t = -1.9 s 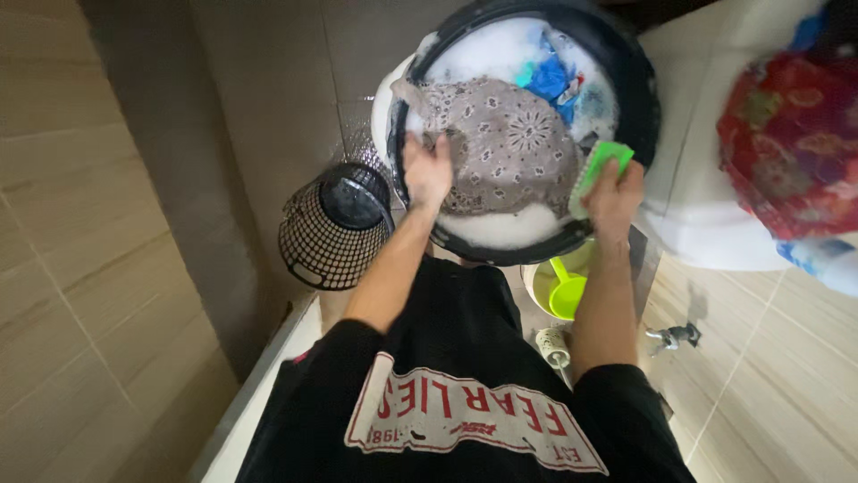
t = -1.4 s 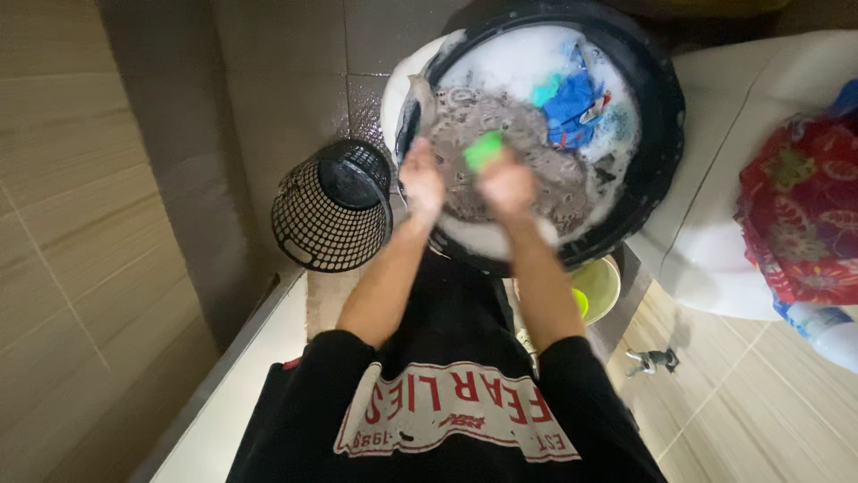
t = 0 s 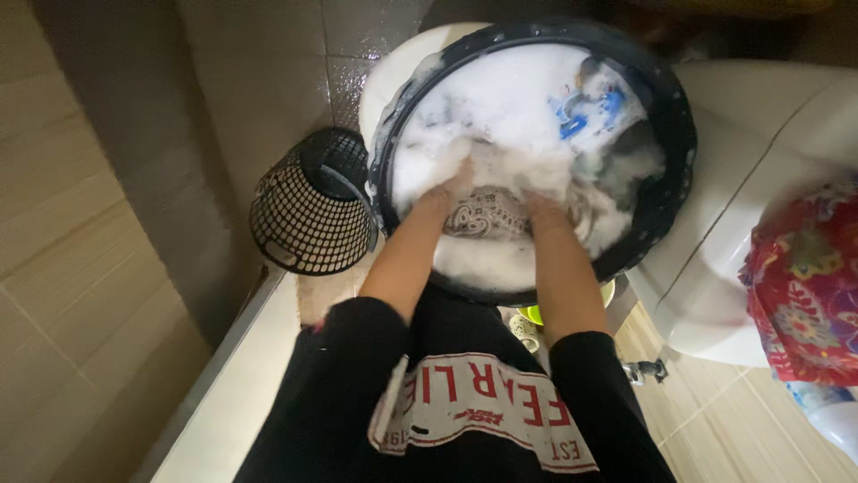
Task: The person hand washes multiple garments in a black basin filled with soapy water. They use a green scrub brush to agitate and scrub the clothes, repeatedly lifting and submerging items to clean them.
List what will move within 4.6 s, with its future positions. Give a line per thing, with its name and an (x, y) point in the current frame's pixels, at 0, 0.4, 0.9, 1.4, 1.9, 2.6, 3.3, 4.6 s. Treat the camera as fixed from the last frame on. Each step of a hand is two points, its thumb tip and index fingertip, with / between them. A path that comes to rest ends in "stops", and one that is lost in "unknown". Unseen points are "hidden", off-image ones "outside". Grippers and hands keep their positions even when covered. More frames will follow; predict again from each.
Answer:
green scrub brush: hidden (467, 182) (460, 193) (467, 200) (473, 199) (512, 165) (633, 192) (484, 200)
grey-brown patterned cloth: (493, 208) (512, 184) (528, 194) (538, 209) (534, 203) (500, 200) (514, 199) (516, 201)
left hand: (478, 146)/(474, 142) (422, 195)/(425, 193) (419, 199)/(429, 188) (419, 196)/(438, 191) (418, 208)/(428, 200) (411, 223)/(419, 216) (400, 201)/(409, 201) (414, 212)/(423, 207)
right hand: (518, 143)/(530, 137) (466, 177)/(469, 173) (486, 190)/(489, 189) (533, 203)/(541, 199) (480, 209)/(491, 202) (525, 166)/(536, 161) (592, 171)/(600, 174) (499, 203)/(507, 200)

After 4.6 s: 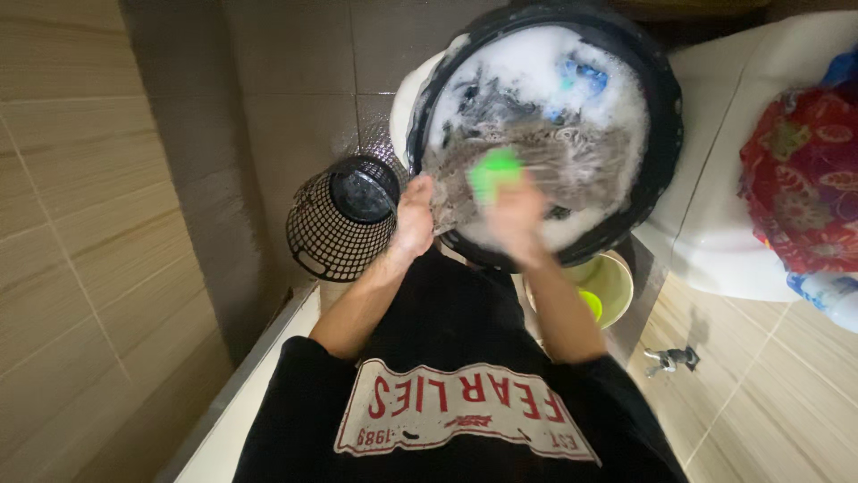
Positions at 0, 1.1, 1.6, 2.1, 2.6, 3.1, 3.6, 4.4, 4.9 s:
green scrub brush: (495, 173) (527, 185) (648, 180) (614, 186) (581, 191) (601, 230) (574, 183) (570, 191) (545, 161)
grey-brown patterned cloth: (526, 168) (554, 166) (543, 122) hidden hidden hidden hidden hidden hidden
black garment: (489, 107) (489, 107) (489, 107) (529, 160) (526, 157) (523, 154) (535, 107) stops
pale pink garment: hidden hidden hidden hidden hidden hidden (539, 173) (523, 183) (500, 143)
left hand: (429, 182)/(437, 178) (456, 173)/(461, 182) (525, 175)/(497, 126) (512, 184)/(509, 130) (530, 212)/(535, 179) (562, 187)/(569, 170) (457, 159)/(455, 146) (521, 203)/(527, 179) (511, 196)/(499, 130)
right hand: (509, 173)/(517, 173) (539, 172)/(552, 166) (606, 183)/(649, 180) (522, 180)/(568, 164) (585, 180)/(588, 195) (614, 214)/(609, 217) (549, 176)/(581, 170) (550, 200)/(553, 192) (554, 143)/(548, 144)

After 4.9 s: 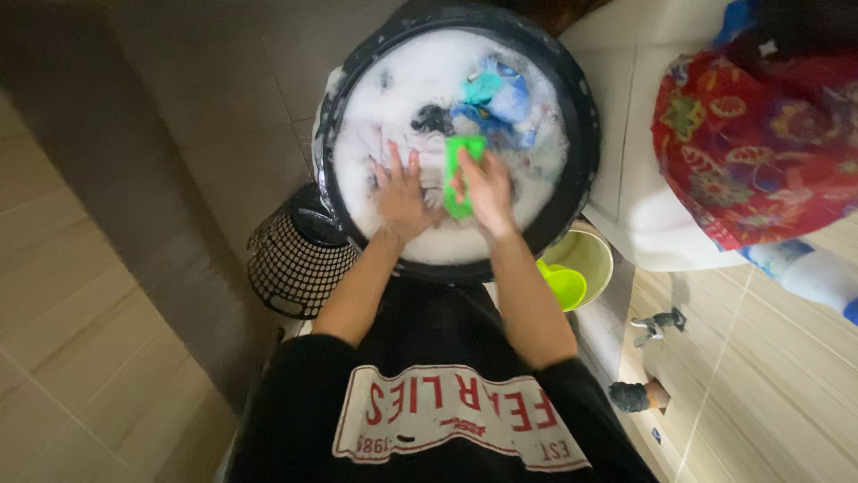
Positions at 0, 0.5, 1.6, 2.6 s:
green scrub brush: (463, 172) (554, 166) (534, 190) (536, 180)
pale pink garment: (418, 164) (450, 163) (451, 171) (491, 205)
left hand: (444, 211)/(414, 151) (443, 165)/(431, 135) (444, 189)/(426, 139) (478, 218)/(485, 204)
right hand: (465, 154)/(461, 154) (496, 171)/(539, 155) (484, 180)/(499, 168) (525, 172)/(522, 163)

